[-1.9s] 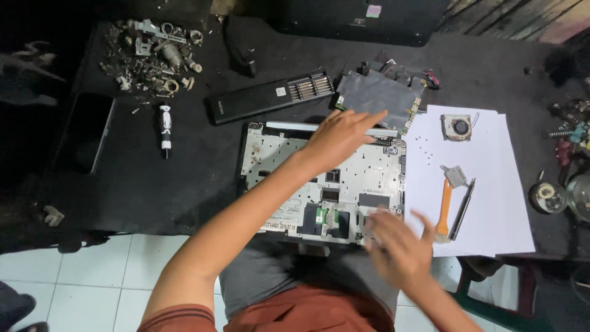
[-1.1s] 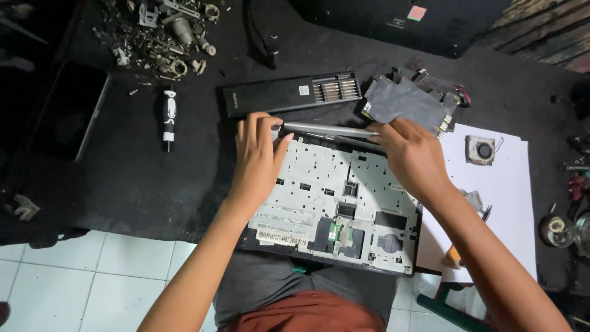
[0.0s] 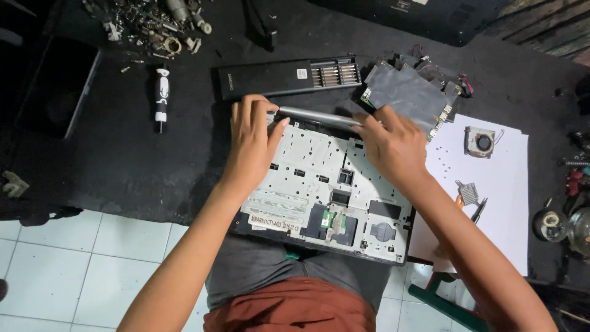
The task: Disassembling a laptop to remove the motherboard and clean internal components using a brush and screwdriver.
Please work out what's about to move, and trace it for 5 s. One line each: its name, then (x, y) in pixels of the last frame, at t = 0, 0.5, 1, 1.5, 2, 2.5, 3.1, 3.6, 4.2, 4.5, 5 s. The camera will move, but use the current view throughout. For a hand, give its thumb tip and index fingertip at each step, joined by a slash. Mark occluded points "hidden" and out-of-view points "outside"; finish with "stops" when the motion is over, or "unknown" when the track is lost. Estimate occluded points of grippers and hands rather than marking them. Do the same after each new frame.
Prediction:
long silver hinge cover strip: (343, 122) (344, 123) (347, 123) (359, 130) (356, 121) (348, 73) (327, 18) (477, 223) (474, 58) (472, 45) (472, 45)
left hand: (285, 121)/(276, 116) (286, 122)/(276, 118) (286, 123)/(277, 117) (286, 110)/(287, 111) (274, 103)/(273, 109) (271, 104)/(272, 113) (266, 107)/(269, 100) (278, 105)/(279, 100) (281, 104)/(282, 96) (282, 105)/(283, 96) (298, 108)/(292, 99)
right hand: (358, 124)/(360, 120) (356, 124)/(364, 125) (358, 126)/(364, 126) (322, 132)/(332, 121) (295, 113)/(297, 111) (291, 102)/(290, 97) (283, 84)/(275, 78) (454, 196)/(446, 178) (512, 83)/(505, 79) (503, 105)/(517, 81) (396, 291)/(390, 282)

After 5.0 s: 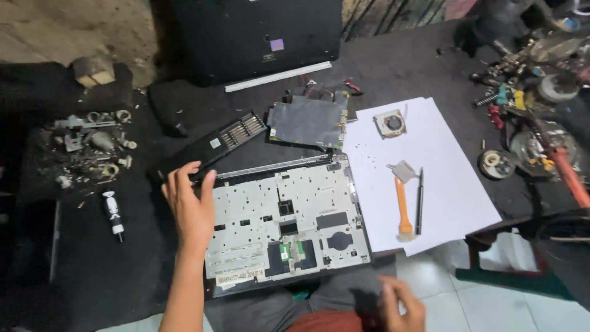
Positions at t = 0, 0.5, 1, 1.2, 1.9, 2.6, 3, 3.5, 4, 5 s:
thin black wire: hidden (213, 137) (150, 104) (180, 180) (269, 238) (260, 233) (264, 228) stops
left hand: (210, 174)/(204, 168) (217, 148)/(217, 142) (172, 108)/(186, 110) (190, 139)/(194, 146) (344, 285)/(355, 286) (313, 266)/(317, 247) (311, 246)/(321, 242) (314, 245)/(319, 240) (311, 246)/(319, 240) (309, 244)/(318, 240)
right hand: (387, 287)/(380, 280) (361, 275)/(356, 276) (361, 274)/(355, 276) (360, 274)/(356, 276) (372, 289)/(364, 282) (368, 233)/(364, 241) (357, 231)/(356, 228) (356, 232)/(352, 224) (354, 230)/(352, 225) (355, 229)/(355, 228)

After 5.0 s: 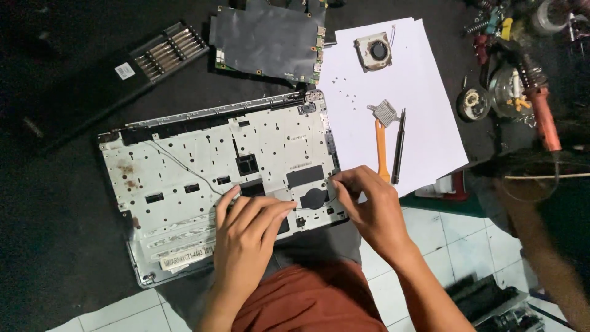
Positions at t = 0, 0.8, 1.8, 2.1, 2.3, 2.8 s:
thin black wire: (219, 194) (220, 194) (219, 195) (218, 196) (341, 166) hidden
left hand: (281, 211)/(293, 205) (283, 211)/(293, 205) (283, 213)/(292, 206) (283, 213)/(291, 208) (282, 216)/(281, 205) (272, 215)/(275, 205)
right hand: (334, 186)/(334, 185) (335, 183)/(336, 182) (329, 181)/(330, 179) (334, 176)/(337, 179) (340, 144)/(341, 145) outside

